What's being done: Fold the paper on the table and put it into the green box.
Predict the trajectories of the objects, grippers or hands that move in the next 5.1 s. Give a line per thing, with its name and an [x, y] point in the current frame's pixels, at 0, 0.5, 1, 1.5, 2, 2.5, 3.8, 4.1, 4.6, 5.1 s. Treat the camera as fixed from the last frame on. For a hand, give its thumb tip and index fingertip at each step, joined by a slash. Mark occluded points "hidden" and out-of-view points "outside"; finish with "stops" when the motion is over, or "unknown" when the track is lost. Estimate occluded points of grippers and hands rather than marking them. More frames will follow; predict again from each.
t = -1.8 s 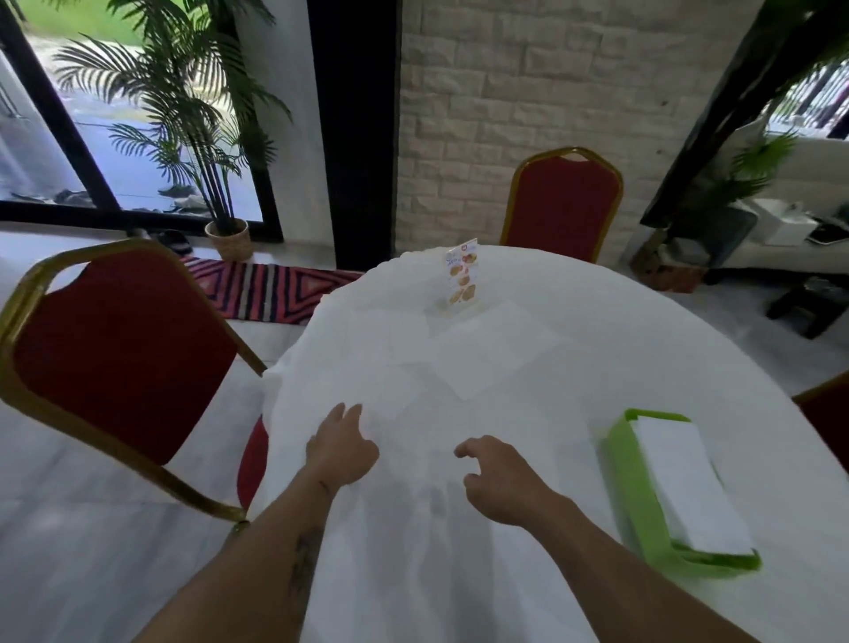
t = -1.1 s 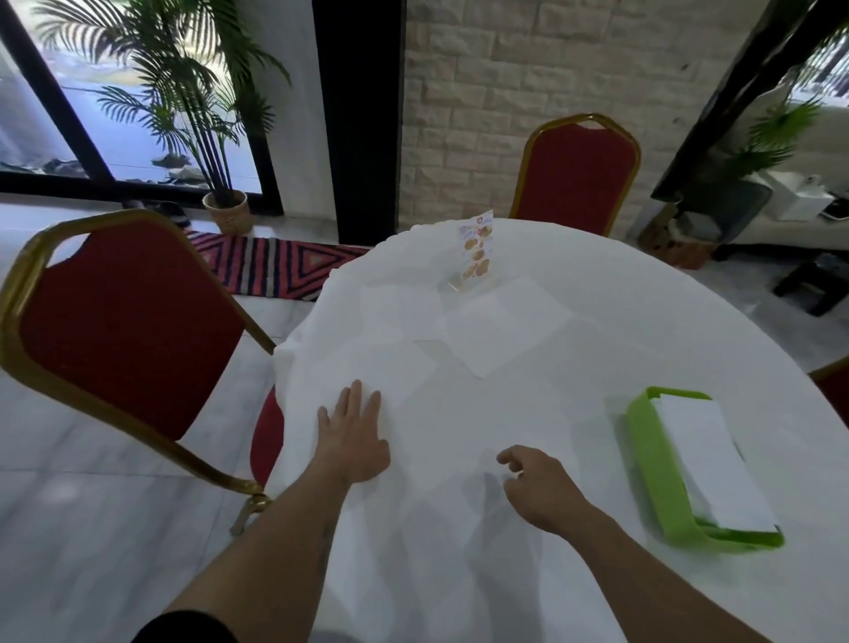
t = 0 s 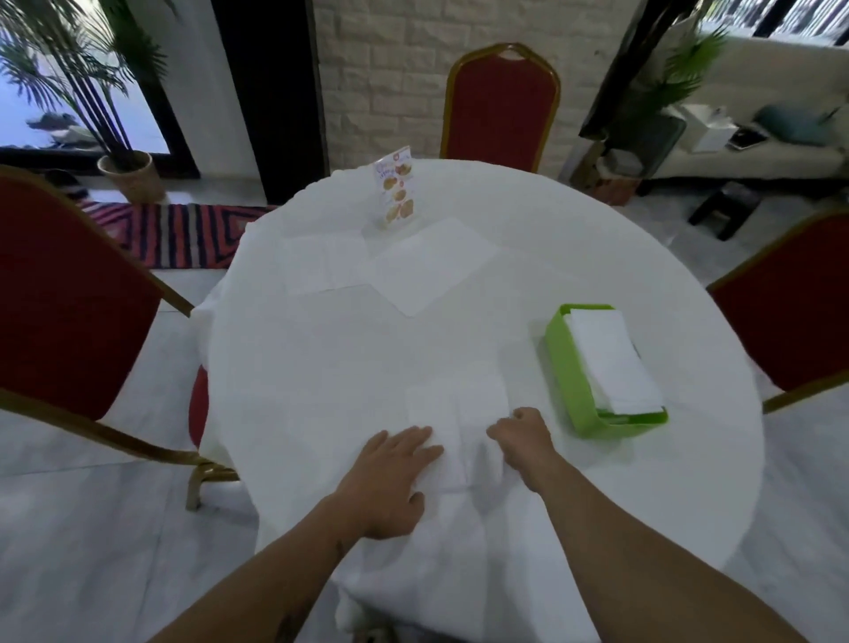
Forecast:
white paper napkin: [456, 432] [424, 433] [422, 436] [433, 433] [590, 343] [605, 355] [614, 360] stops
white paper napkin: [415, 273] [415, 273] [415, 273] [415, 273] [415, 273] [415, 273] [415, 273] [416, 270] [424, 331] [421, 379]
white paper napkin: [458, 247] [458, 247] [458, 247] [458, 247] [458, 247] [458, 247] [458, 247] [458, 247] [472, 298] [475, 334]
left hand: [424, 487]/[442, 439] [369, 447]/[384, 432] [385, 463]/[397, 417] [388, 458]/[399, 415] [527, 376]/[527, 339] [596, 385]/[590, 349] [427, 303]/[419, 277] [419, 323]/[413, 294] [423, 387]/[425, 350] [396, 437]/[414, 399]
right hand: [493, 434]/[500, 427] [436, 436]/[444, 415] [445, 450]/[442, 447] [448, 433]/[451, 435] [622, 356]/[617, 359] [647, 353]/[632, 339] [480, 333]/[473, 308] [475, 342]/[474, 320] [498, 380]/[497, 348] [488, 403]/[488, 373]

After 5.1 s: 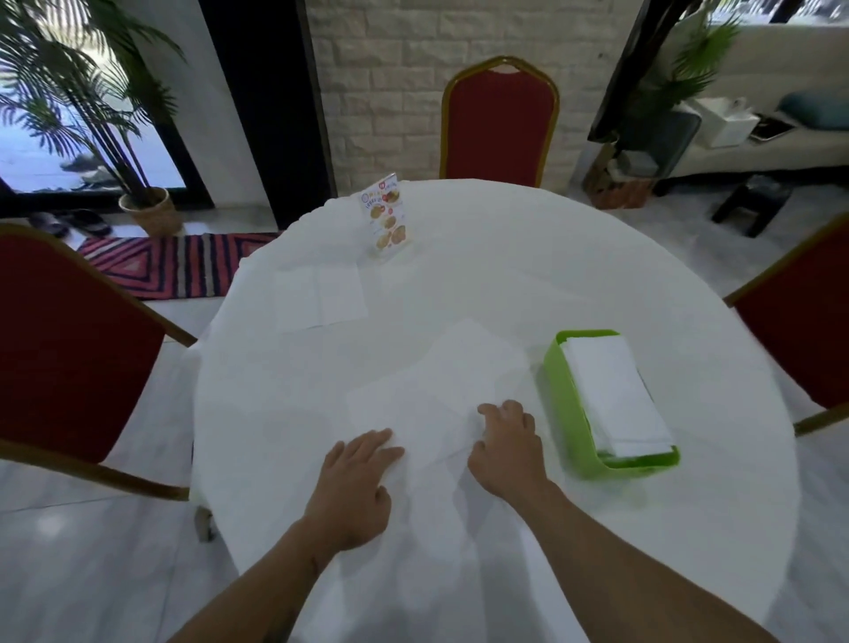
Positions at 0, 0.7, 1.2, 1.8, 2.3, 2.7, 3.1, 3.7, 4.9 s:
white paper napkin: [411, 416] [401, 421] [396, 416] [367, 437] [364, 434] [377, 429] [496, 366] [606, 388] [616, 393]
left hand: [381, 484]/[401, 441] [371, 504]/[390, 459] [365, 497]/[388, 457] [322, 484]/[332, 444] [331, 490]/[345, 444] [349, 474]/[349, 434] [459, 408]/[457, 375] [578, 416]/[573, 382] [494, 414]/[481, 366]
right hand: [480, 443]/[481, 409] [447, 454]/[467, 436] [439, 448]/[458, 430] [421, 442]/[398, 436] [382, 455]/[377, 454] [399, 445]/[403, 446] [540, 373]/[525, 356] [660, 410]/[652, 382] [529, 410]/[510, 379]

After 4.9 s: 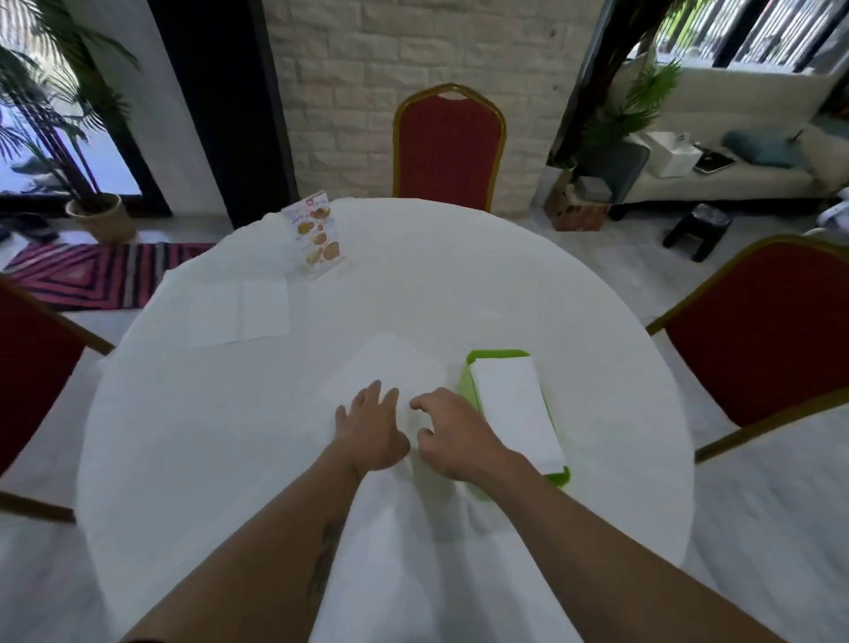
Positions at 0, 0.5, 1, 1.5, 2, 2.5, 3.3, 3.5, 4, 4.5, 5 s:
white paper napkin: [386, 379] [377, 388] [362, 433] [335, 449] [339, 459] [340, 452] [514, 407] [516, 406] [513, 410] [510, 404] [518, 411]
left hand: [399, 434]/[393, 385] [374, 462]/[372, 413] [312, 514]/[339, 460] [258, 497]/[285, 457] [274, 513]/[307, 456] [290, 498]/[312, 451] [476, 456]/[476, 408] [487, 458]/[484, 410] [495, 458]/[493, 413] [507, 456]/[495, 413] [392, 424]/[403, 398]
right hand: [423, 430]/[412, 399] [412, 451]/[414, 408] [397, 444]/[419, 416] [347, 471]/[344, 437] [351, 447]/[359, 445] [351, 451]/[354, 456] [561, 428]/[547, 426] [558, 422]/[538, 414] [560, 428]/[542, 411] [544, 449]/[528, 426] [457, 410]/[437, 386]

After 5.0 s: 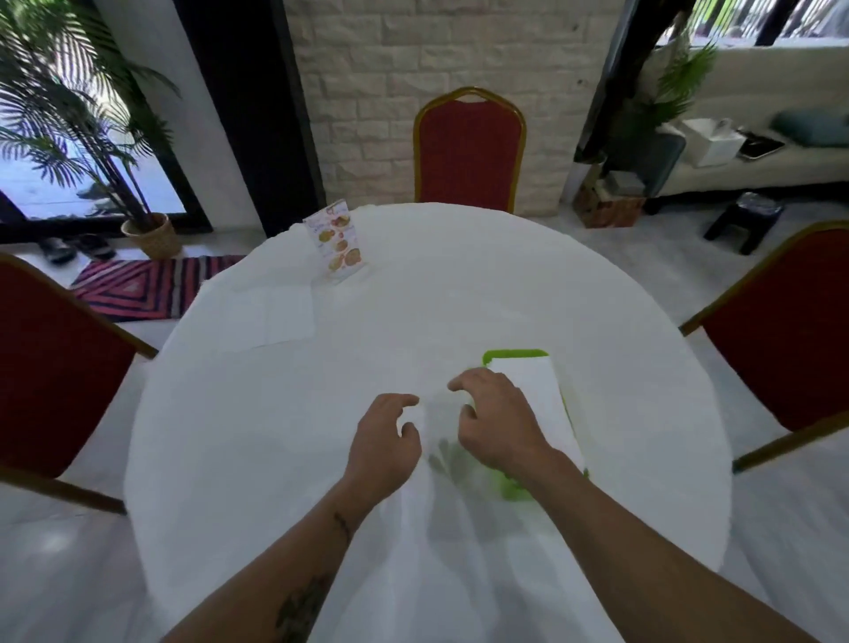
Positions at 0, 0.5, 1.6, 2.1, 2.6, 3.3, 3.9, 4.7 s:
white paper napkin: [271, 316] [271, 316] [300, 387] [304, 430] [299, 435] [339, 399] [531, 415] [524, 400]
left hand: [406, 424]/[416, 398] [242, 381]/[251, 360] [275, 440]/[283, 400] [249, 458]/[272, 427] [255, 467]/[276, 427] [287, 416]/[301, 382] [486, 435]/[493, 402] [517, 449]/[517, 410]
right hand: [469, 409]/[449, 385] [301, 392]/[300, 370] [339, 412]/[361, 391] [313, 427]/[312, 410] [308, 442]/[330, 428] [347, 391]/[337, 396] [576, 418]/[558, 402] [553, 450]/[546, 430]

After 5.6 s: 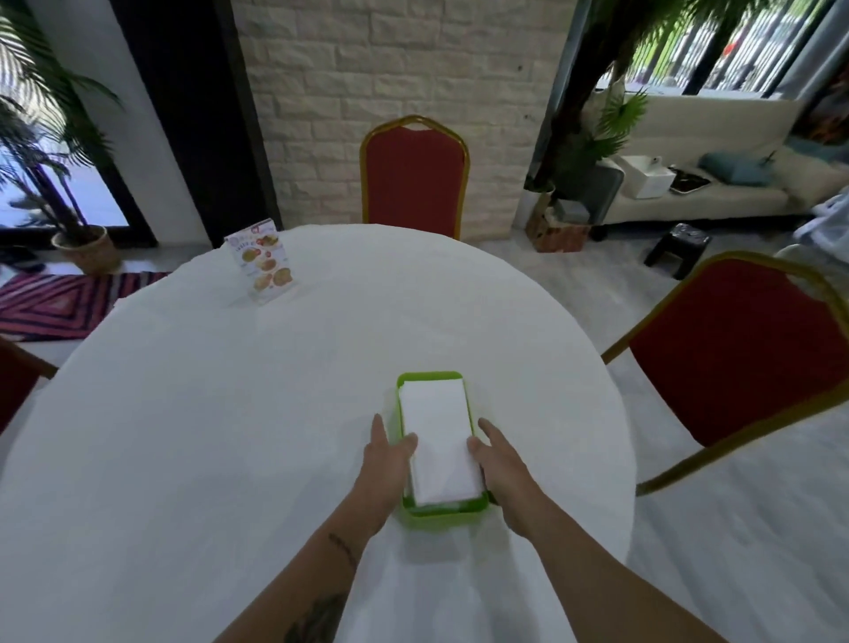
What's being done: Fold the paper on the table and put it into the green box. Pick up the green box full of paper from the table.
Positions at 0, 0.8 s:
white paper napkin: [439, 439] [565, 369]
green box of paper napkins: [440, 447] [564, 380]
left hand: [412, 433]/[380, 414] [556, 374]/[541, 361]
right hand: [470, 438]/[476, 416] [593, 381]/[578, 357]

